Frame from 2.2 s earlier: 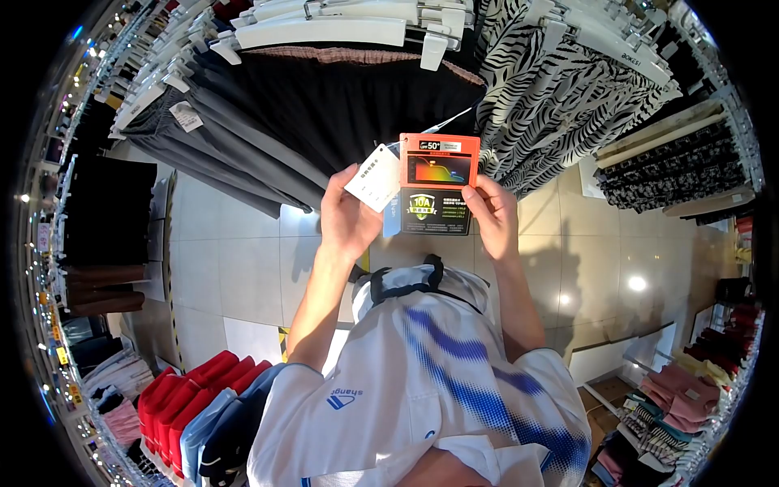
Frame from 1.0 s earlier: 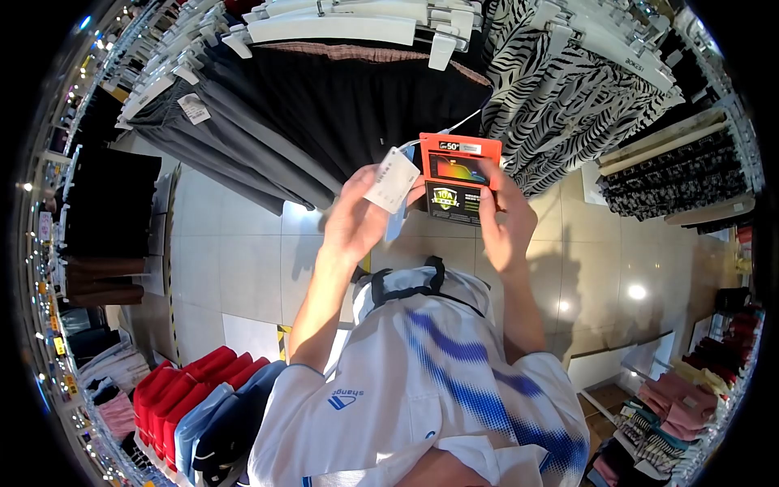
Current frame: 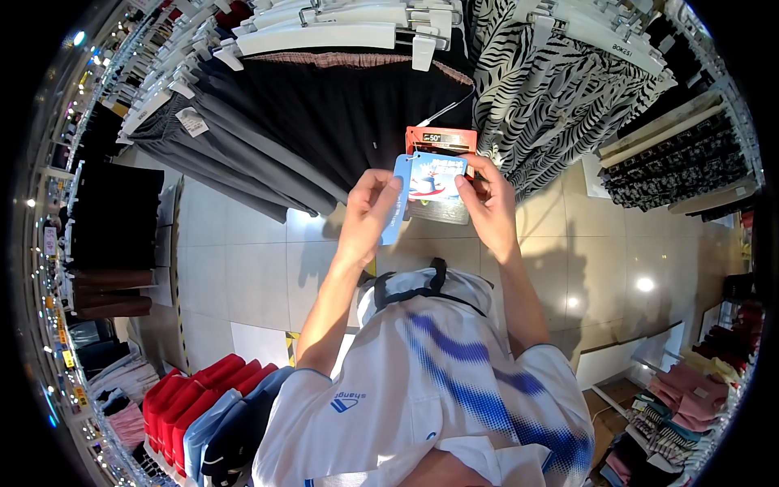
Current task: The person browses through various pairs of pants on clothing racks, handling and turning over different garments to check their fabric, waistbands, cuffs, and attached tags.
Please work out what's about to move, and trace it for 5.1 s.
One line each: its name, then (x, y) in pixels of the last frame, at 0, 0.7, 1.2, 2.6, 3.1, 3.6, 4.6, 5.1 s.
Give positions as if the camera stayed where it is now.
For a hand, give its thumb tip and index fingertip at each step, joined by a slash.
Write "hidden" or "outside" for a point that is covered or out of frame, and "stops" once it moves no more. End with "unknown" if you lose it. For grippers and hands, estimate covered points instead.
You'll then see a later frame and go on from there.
bunch of hang tags: (433, 180) (427, 182) (424, 183) (431, 195) (438, 189) (439, 186) (451, 175) (447, 179)
left hand: (397, 181)/(400, 182) (383, 180)/(389, 182) (383, 180)/(389, 180) (416, 205)/(410, 197) (422, 205)/(415, 194) (422, 208)/(420, 199) (423, 189)/(426, 181) (422, 195)/(429, 182)
right hand: (459, 178)/(461, 160) (459, 179)/(464, 141) (456, 178)/(461, 148) (450, 197)/(458, 162) (459, 187)/(478, 146) (461, 176)/(475, 131) (502, 185)/(500, 174) (487, 185)/(485, 170)

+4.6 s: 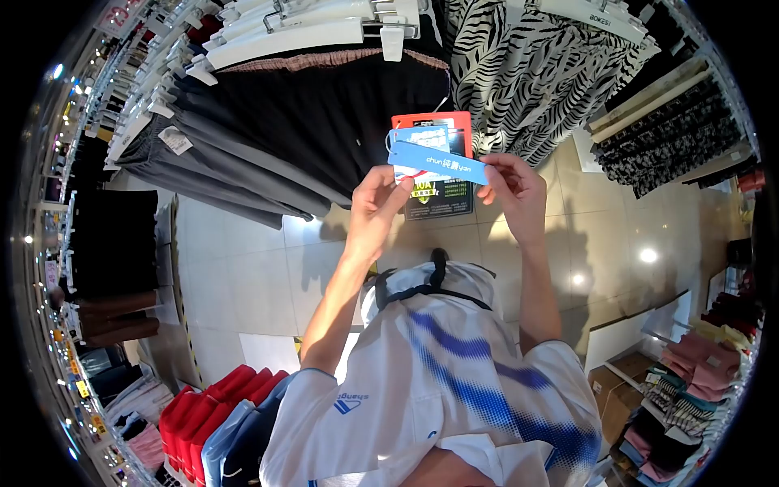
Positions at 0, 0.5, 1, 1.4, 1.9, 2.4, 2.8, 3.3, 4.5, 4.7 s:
bunch of hang tags: (435, 164) (424, 174) (429, 178) (431, 176) (433, 178) (440, 177) (441, 178) (442, 176) (429, 153) (445, 150)
left hand: (408, 182)/(410, 173) (406, 187)/(413, 174) (409, 188)/(413, 176) (406, 191)/(394, 168) (416, 225)/(407, 177) (418, 212)/(408, 174) (401, 211)/(407, 177) (413, 208)/(405, 175) (416, 180)/(419, 162) (383, 185)/(396, 167)
right hand: (489, 169)/(485, 158) (473, 170)/(469, 155) (472, 174)/(470, 157) (474, 173)/(470, 158) (474, 170)/(466, 157) (475, 171)/(467, 157) (474, 171)/(468, 158) (475, 170)/(469, 156) (454, 158)/(454, 149) (461, 153)/(460, 141)

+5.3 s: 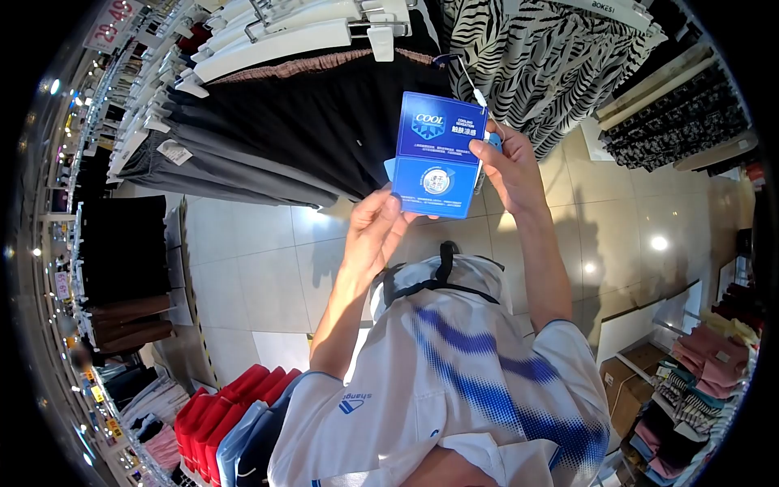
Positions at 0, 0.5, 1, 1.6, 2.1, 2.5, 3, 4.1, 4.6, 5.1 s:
bunch of hang tags: (439, 155) (436, 142) (439, 134) (453, 120) (468, 131) (443, 132) stops
black pants with pink inner waistband: (324, 119) (324, 119) (324, 119) (358, 122) (353, 144) (345, 145) (342, 137) (348, 142) (357, 140) (351, 138)
left hand: (392, 200)/(415, 189) (398, 186)/(421, 185) (391, 187)/(412, 180) (395, 178)/(391, 174) (316, 192)/(329, 187) (303, 189)/(324, 181) (300, 158)/(315, 153) (334, 199)/(344, 186) (401, 303)/(370, 265) (380, 271)/(366, 260)
right hand: (475, 146)/(466, 131) (474, 139)/(466, 123) (481, 132)/(476, 120) (492, 121)/(495, 110) (485, 133)/(492, 118) (407, 233)/(414, 188) (415, 249)/(417, 215) (411, 249)/(409, 237) (379, 271)/(416, 267) (400, 274)/(406, 252)

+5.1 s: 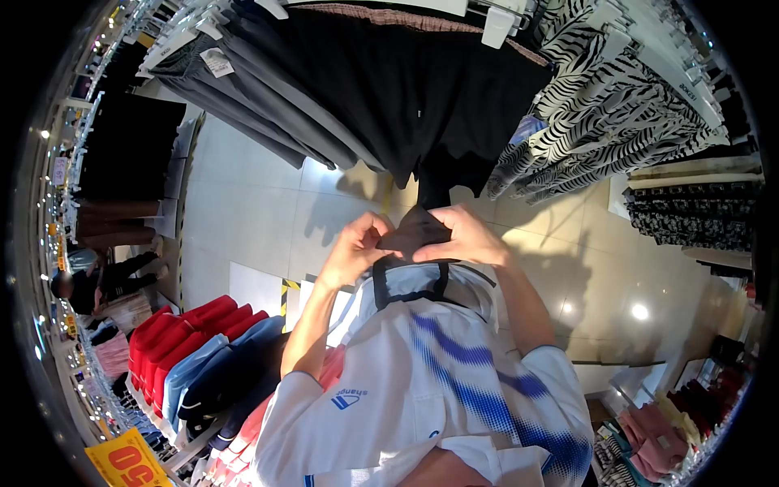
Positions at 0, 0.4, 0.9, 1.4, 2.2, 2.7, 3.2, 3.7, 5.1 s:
black pants with pink inner waistband: (411, 107) (395, 104) (367, 99) (347, 102) (343, 98) (391, 92) (414, 98) (424, 105) (362, 105)
left hand: (394, 246)/(384, 232) (366, 209)/(362, 206) (356, 193)/(359, 178) (307, 161)/(309, 155) (298, 149)/(301, 157) (374, 181)/(367, 181) (360, 118)/(342, 109) (368, 164)/(369, 160) (298, 161)/(336, 157)
right hand: (416, 257)/(427, 237) (432, 196)/(427, 186) (371, 176)/(380, 191) (387, 167)/(368, 163) (386, 160)/(377, 161) (406, 193)/(409, 204) (460, 204)/(464, 211) (495, 206)/(494, 209) (359, 175)/(359, 169)

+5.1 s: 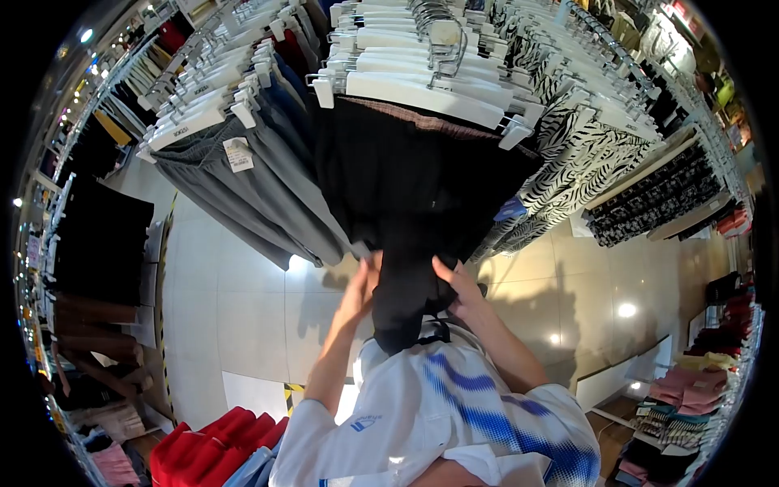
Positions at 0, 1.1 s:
left hand: (364, 258)/(391, 251) (426, 268)/(418, 278)
right hand: (429, 262)/(422, 257) (440, 292)/(439, 280)

